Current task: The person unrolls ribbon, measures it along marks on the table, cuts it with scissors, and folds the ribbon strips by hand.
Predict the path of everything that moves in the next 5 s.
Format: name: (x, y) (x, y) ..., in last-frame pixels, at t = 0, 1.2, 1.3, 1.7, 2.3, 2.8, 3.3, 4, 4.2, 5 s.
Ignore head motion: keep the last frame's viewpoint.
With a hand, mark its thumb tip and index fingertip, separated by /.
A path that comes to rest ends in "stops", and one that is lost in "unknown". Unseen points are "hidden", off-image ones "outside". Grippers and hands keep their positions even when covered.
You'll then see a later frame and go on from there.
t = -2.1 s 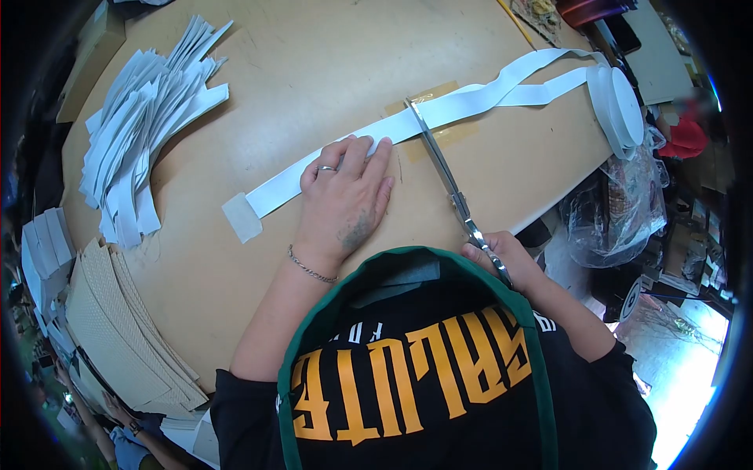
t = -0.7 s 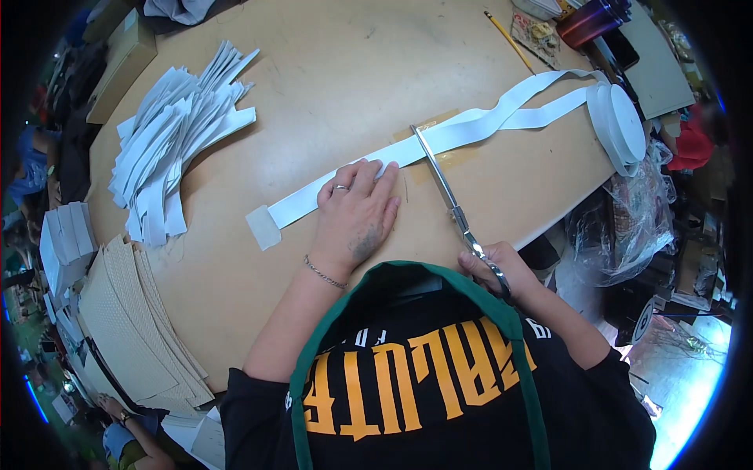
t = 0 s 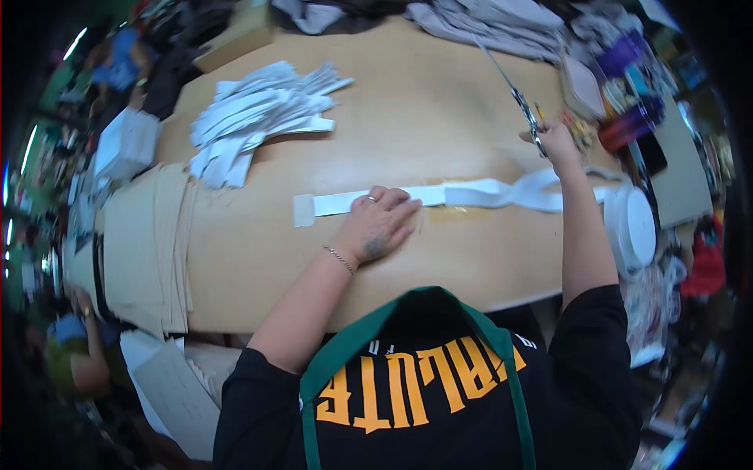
metal scissors: (522, 105) (504, 106) stops
long doubled white ribbon: (512, 194) (512, 194) (512, 194) (512, 194) (535, 189) (544, 195) (516, 217) (480, 221) (474, 220) (453, 222)
short white ribbon strip: (412, 196) (383, 200) (384, 205) (275, 175) hidden hidden hidden hidden hidden hidden
left hand: (406, 230)/(416, 205) (406, 219)/(411, 201) (399, 208)/(402, 188) (261, 166)/(264, 166) (440, 213)/(440, 167) (456, 215)/(452, 218) (371, 246)/(367, 255) (330, 259)/(329, 267) (332, 255)/(332, 263) (357, 205)/(365, 215)
right hand: (520, 137)/(533, 140) (430, 204)/(433, 194) (430, 209)/(433, 201) (452, 215)/(450, 172) (462, 210)/(468, 195) (575, 177)/(598, 157) (619, 267)/(632, 240) (603, 240)/(624, 218) (614, 244)/(629, 225) (369, 217)/(379, 213)

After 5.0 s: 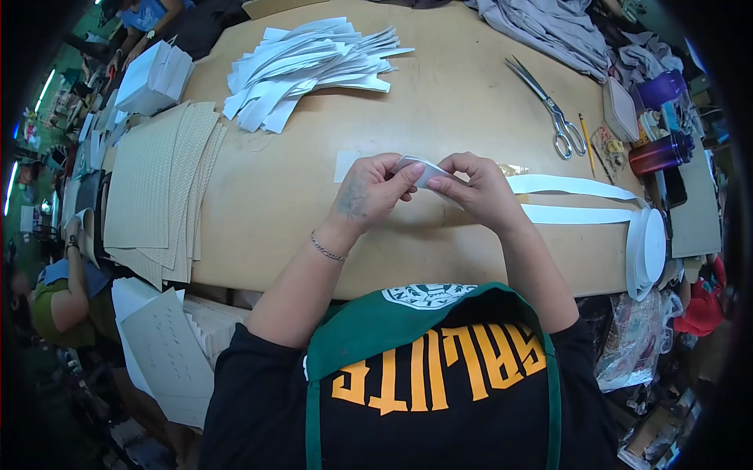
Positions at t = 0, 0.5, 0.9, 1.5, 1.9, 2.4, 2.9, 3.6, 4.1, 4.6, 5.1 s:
long doubled white ribbon: (527, 197) (526, 198) (527, 198) (525, 197) (467, 186) (498, 190) (497, 187) (481, 185) (494, 191) (496, 190) (486, 181)
left hand: (421, 166)/(422, 179) (415, 166)/(413, 170) (415, 158)/(421, 174) (411, 158)/(424, 172) (385, 143)/(396, 154) (374, 149)/(383, 159) (373, 153)/(384, 163) (375, 161)/(385, 167) (378, 166)/(387, 171) (384, 168)/(382, 159) (341, 164)/(331, 151)
right hand: (428, 181)/(436, 180) (428, 172)/(438, 174) (432, 171)/(440, 168) (429, 175)/(436, 171) (467, 197)/(477, 185) (521, 197)/(519, 189) (522, 194)/(526, 185) (488, 178)/(492, 161) (399, 170)/(400, 166) (406, 166)/(404, 163) (383, 166)/(385, 163)

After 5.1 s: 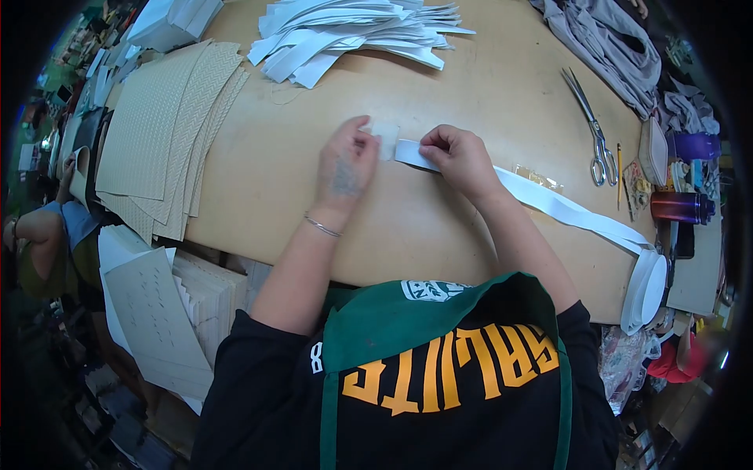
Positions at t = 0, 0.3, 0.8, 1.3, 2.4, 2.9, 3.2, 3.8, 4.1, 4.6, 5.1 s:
long doubled white ribbon: (524, 189) (522, 193) (513, 181) (502, 168) (499, 165) (498, 165) (498, 164) (500, 165) (501, 166) (513, 170) (505, 167)
left hand: (377, 137)/(368, 120) (345, 134)/(343, 125) (395, 158)/(389, 152) (393, 157)/(386, 151) (389, 156)/(386, 153) (389, 158)/(386, 153) (388, 157)/(387, 152) (388, 156)/(386, 145) stops
right hand: (423, 149)/(424, 146) (424, 145)/(426, 144) (423, 148)/(416, 141) (430, 155)/(411, 145) (426, 155)/(411, 145) (427, 156)/(411, 146) (425, 154)/(411, 145) (424, 150)/(413, 142) (428, 156)/(409, 143) (425, 148)/(413, 135) (424, 148)/(416, 137)

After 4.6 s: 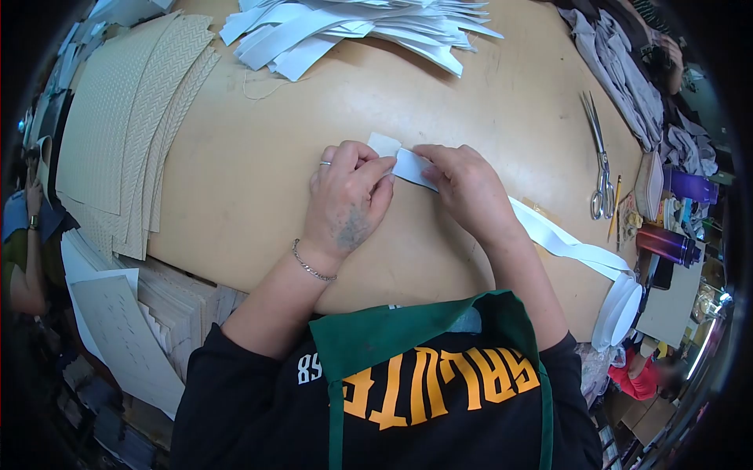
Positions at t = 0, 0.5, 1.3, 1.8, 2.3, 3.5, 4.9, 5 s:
long doubled white ribbon: (527, 219) (520, 214) (516, 212) (516, 211) (517, 212) (522, 221) (533, 247) (528, 235)
left hand: (384, 180)/(390, 163) (385, 180)/(390, 164) (383, 181)/(385, 167) (383, 181)/(385, 171) (378, 181)/(381, 172) (412, 203)/(433, 183) (418, 209)/(434, 195) (415, 210)/(437, 193)
right hand: (430, 173)/(418, 155) (429, 173)/(421, 158) (424, 172)/(417, 158) (421, 174)/(413, 159) (420, 172)/(413, 158) (524, 232)/(534, 205) (579, 279)/(586, 283) (582, 267)/(591, 272)

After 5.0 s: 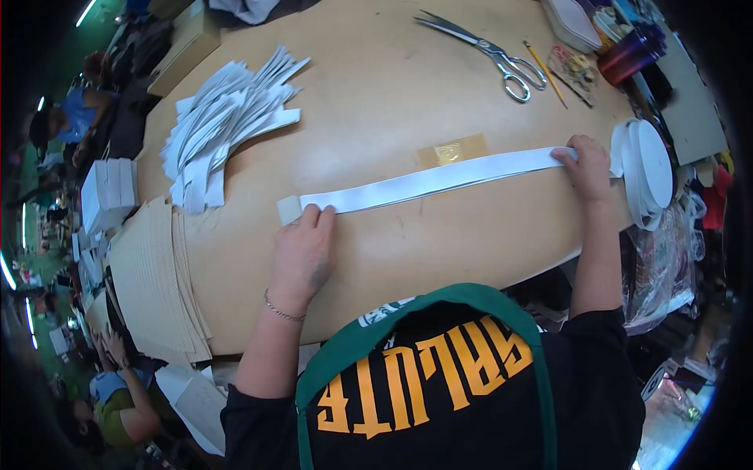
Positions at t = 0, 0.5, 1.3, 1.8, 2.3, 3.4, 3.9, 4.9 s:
long doubled white ribbon: (447, 176) (408, 190) (397, 195) (389, 186) (384, 183) (381, 185) (381, 185) (440, 167)
left hand: (322, 233)/(329, 211) (318, 242)/(315, 222) (303, 226)/(298, 221) (300, 228)/(294, 224) (302, 229)/(296, 224) (301, 226)/(297, 223) (299, 228)/(294, 226) (312, 228)/(310, 222)
right hand: (557, 154)/(572, 151) (335, 217)/(323, 200) (338, 216)/(324, 208) (331, 208)/(316, 204) (332, 211)/(317, 205) (327, 212)/(312, 205) (325, 213)/(309, 208) (349, 212)/(332, 184)

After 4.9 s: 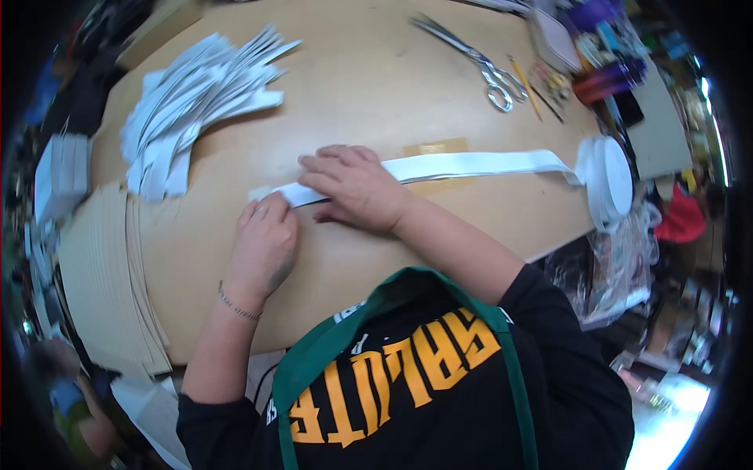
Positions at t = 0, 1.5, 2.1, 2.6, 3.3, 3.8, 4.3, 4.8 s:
long doubled white ribbon: (429, 166) (410, 168) (428, 163) (380, 176) (370, 179) (374, 180) (356, 183) (350, 183)
left hand: (289, 222)/(288, 215) (284, 228)/(299, 198) (292, 233)/(298, 199) (253, 233)/(252, 211) (258, 231)/(262, 216) (271, 231)/(271, 215) (264, 225)/(258, 217) (268, 229)/(268, 215)
right hand: (330, 206)/(316, 175) (468, 175)/(452, 159) (385, 201)/(372, 185) (305, 206)/(290, 198) stops

